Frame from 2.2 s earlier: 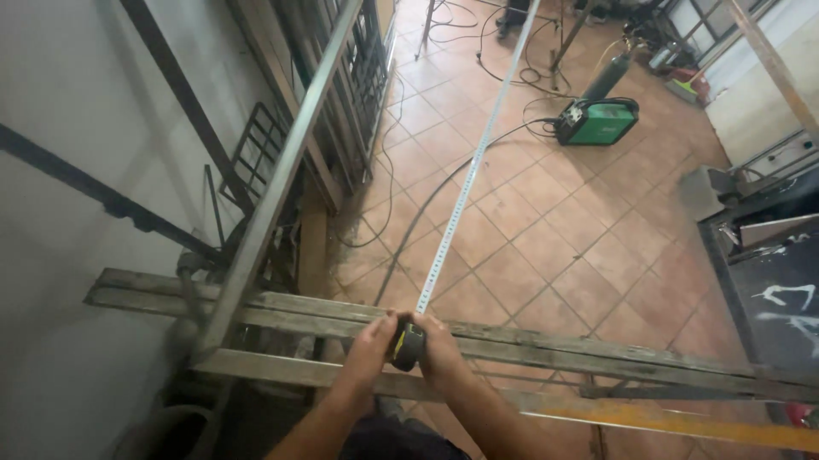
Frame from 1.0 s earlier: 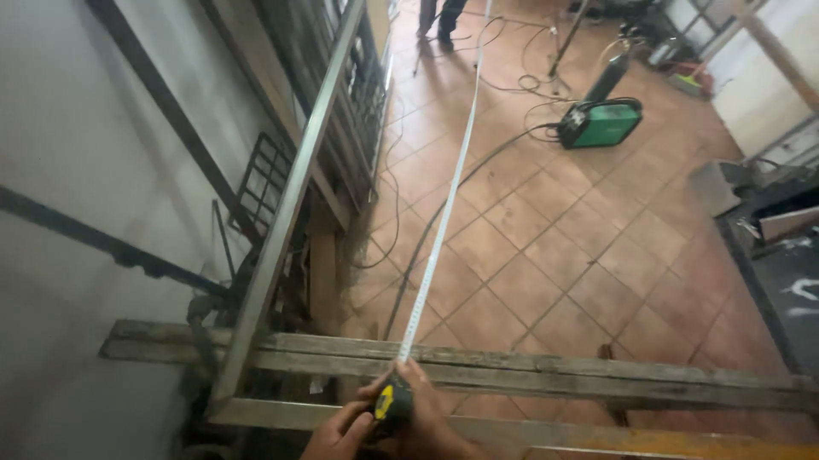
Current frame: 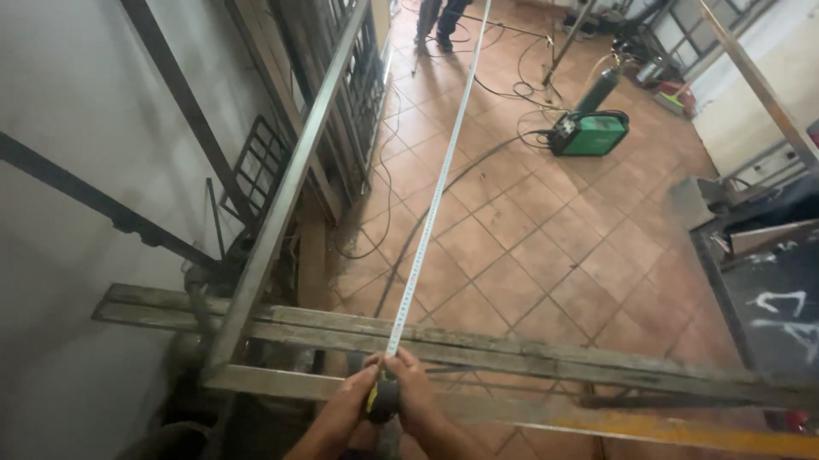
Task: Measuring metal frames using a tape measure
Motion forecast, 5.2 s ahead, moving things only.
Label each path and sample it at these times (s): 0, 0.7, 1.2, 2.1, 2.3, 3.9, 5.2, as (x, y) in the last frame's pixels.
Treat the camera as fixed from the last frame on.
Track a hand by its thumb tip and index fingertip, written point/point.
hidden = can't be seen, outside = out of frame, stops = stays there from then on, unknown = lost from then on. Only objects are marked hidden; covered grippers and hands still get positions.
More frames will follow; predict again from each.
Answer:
black and yellow tape measure: (381, 397) (352, 407) (351, 400) (446, 396) (467, 403) (365, 408) (204, 459)
left hand: (374, 369)/(394, 370) (355, 370)/(358, 380) (360, 362)/(365, 377) (447, 368)/(456, 383) (467, 372)/(472, 377) (366, 370)/(375, 382) (215, 414)/(211, 436)
right hand: (383, 359)/(373, 360) (383, 380)/(378, 368) (387, 431)/(404, 401) (598, 417)/(599, 420) (634, 428)/(627, 424) (555, 254)/(618, 222) (293, 408)/(294, 389)

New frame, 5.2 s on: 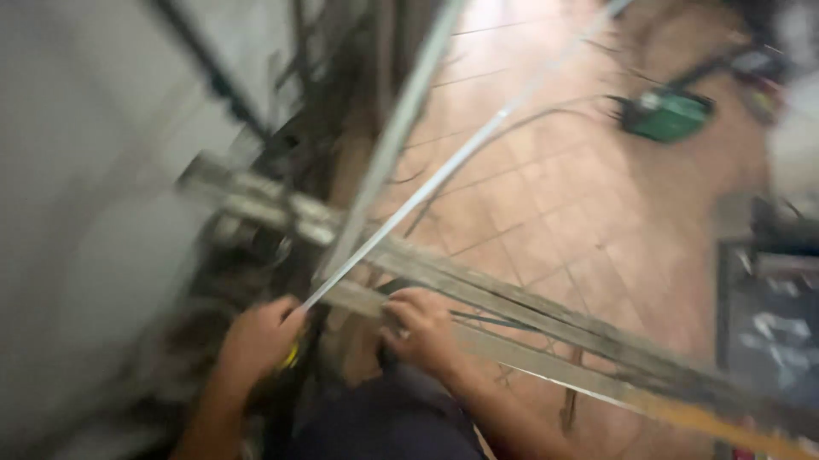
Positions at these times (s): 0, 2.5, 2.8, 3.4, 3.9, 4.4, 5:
black and yellow tape measure: (287, 351) hidden hidden (287, 314) (293, 315) (289, 325) (289, 321)
right hand: (377, 326)/(383, 310) (370, 318)/(376, 289) (370, 318)/(375, 289) (370, 316)/(374, 288) (378, 316)/(381, 283) (380, 319)/(381, 285) (361, 315)/(371, 265)

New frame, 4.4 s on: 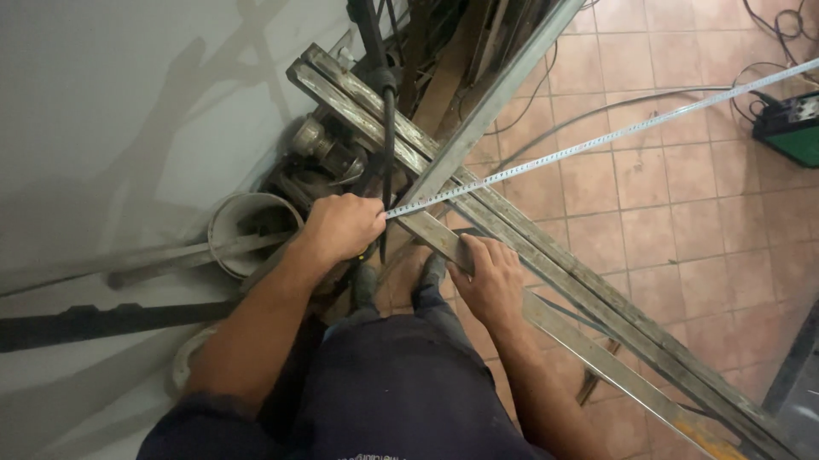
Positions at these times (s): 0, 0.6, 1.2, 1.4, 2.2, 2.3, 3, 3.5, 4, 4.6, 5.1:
black and yellow tape measure: (365, 248) (366, 245) (359, 229) (356, 222) (344, 265) (358, 283) (491, 307) (505, 268) (557, 208) (520, 214) (528, 212)
large rectangular steel tube frame: (433, 233) (433, 233) (437, 213) (435, 210) (432, 228) (432, 228) (433, 238) (438, 233) (436, 236) (436, 237) (460, 208)
left hand: (385, 213)/(368, 222) (385, 210)/(369, 219) (377, 204)/(363, 211) (372, 198)/(360, 206) (379, 240)/(370, 261) (392, 259)/(392, 279) (380, 175)/(392, 178) (383, 171)/(402, 178) (379, 172)/(398, 178) (399, 198)/(401, 189) (413, 165)/(416, 168)
right hand: (451, 268)/(464, 236) (434, 259)/(457, 213) (433, 240)/(460, 217) (438, 240)/(462, 215) (435, 243)/(433, 225) (431, 253)/(409, 236) (506, 272)/(486, 285) (536, 234)/(504, 246) (580, 190)/(569, 195) (551, 196)/(536, 202) (556, 200)/(538, 206)

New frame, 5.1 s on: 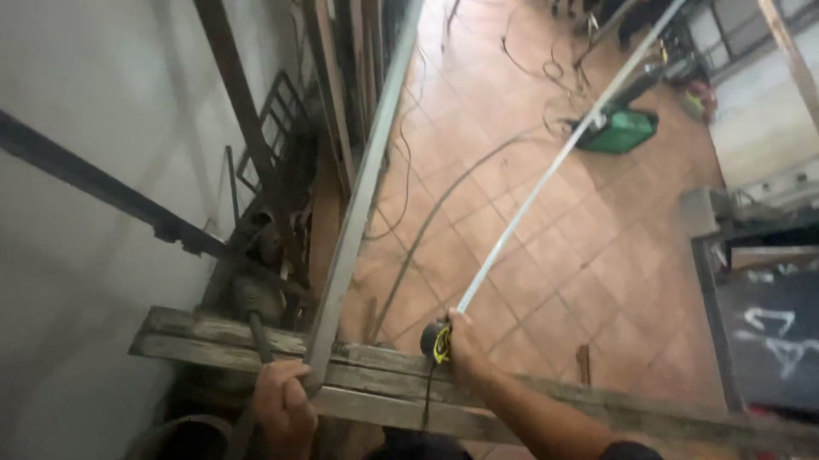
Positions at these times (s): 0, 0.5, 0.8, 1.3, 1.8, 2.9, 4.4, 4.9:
black and yellow tape measure: (436, 341) (426, 323) (442, 348) (481, 351) (430, 398) (264, 458) outside outside
large rectangular steel tube frame: (362, 406) (351, 380) (352, 434) (360, 426) (331, 412) stops
left hand: (294, 396)/(302, 387) (281, 370)/(286, 365) (285, 393)/(295, 386) (321, 409)/(331, 405) (448, 361)/(453, 366) (289, 427)/(282, 425) (239, 459)/(239, 459) (265, 426)/(260, 428)
right hand: (454, 318)/(442, 330) (440, 300)/(433, 308) (455, 312)/(447, 325) (494, 325)/(478, 328) (460, 368)/(443, 359) (407, 446)/(401, 434) (329, 373)/(316, 363) (322, 369)/(319, 363)

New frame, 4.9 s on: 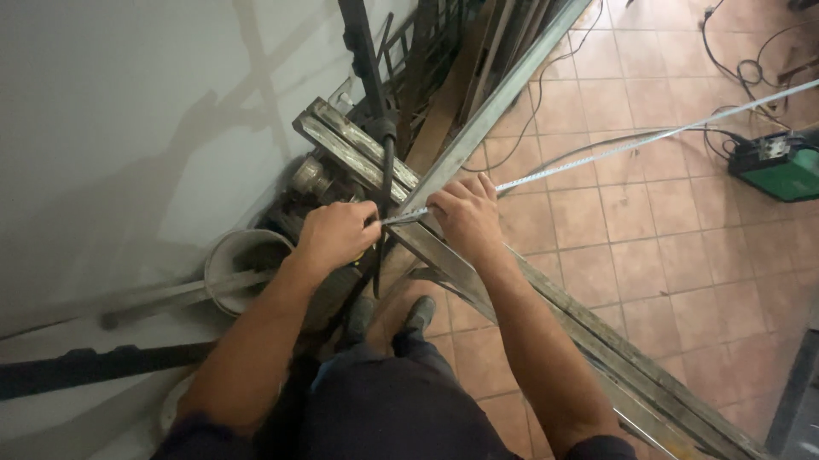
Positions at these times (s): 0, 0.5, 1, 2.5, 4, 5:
right hand: (430, 209)/(431, 202) (431, 261)/(446, 234) (427, 272)/(448, 239) stops

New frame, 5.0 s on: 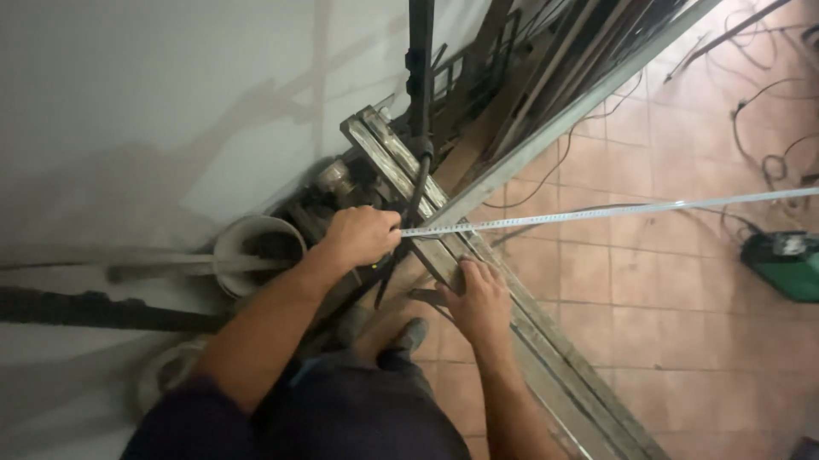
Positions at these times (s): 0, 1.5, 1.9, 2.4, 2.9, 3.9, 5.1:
black and yellow tape measure: (376, 253) (374, 258) (373, 258) (373, 258) (375, 257) (372, 258) outside
left hand: (398, 230)/(389, 234) (395, 234)/(384, 239) (394, 233)/(385, 240) (395, 233)/(385, 238) (396, 233)/(385, 238) (398, 236)/(386, 239) outside
right hand: (440, 290)/(459, 264) (439, 292)/(459, 267) (439, 289)/(459, 266) (439, 290)/(460, 266) (441, 291)/(463, 266) (443, 294)/(466, 266) outside

